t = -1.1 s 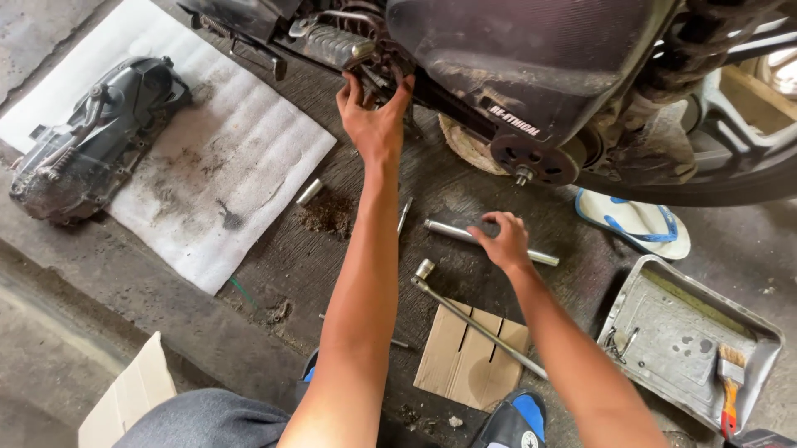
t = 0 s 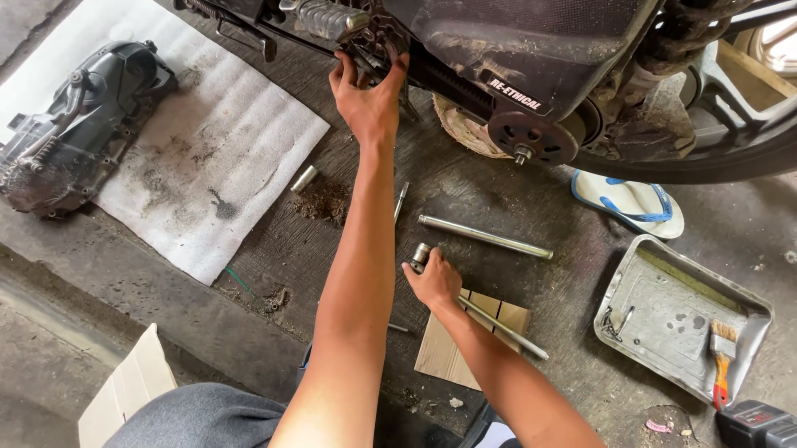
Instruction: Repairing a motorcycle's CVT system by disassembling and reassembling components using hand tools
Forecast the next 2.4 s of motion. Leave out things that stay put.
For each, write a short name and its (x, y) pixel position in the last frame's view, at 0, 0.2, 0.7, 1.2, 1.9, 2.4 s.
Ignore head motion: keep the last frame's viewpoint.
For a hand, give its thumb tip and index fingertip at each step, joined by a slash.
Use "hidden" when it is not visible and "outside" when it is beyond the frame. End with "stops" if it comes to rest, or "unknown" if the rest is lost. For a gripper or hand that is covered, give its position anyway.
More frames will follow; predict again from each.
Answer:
silver metal pipe: (486, 236) (486, 236) (488, 236) (471, 174) (461, 164) (436, 144)
left hand: (407, 58)/(348, 51) (407, 59)/(346, 51) (408, 56)/(362, 51) (407, 51)/(362, 53) (406, 52)/(370, 59) (406, 56)/(376, 55)
right hand: (407, 263)/(430, 262) (415, 266)/(425, 257) (458, 234)/(472, 221) (442, 162)/(454, 163) (434, 154)/(444, 156) (419, 144)/(430, 152)

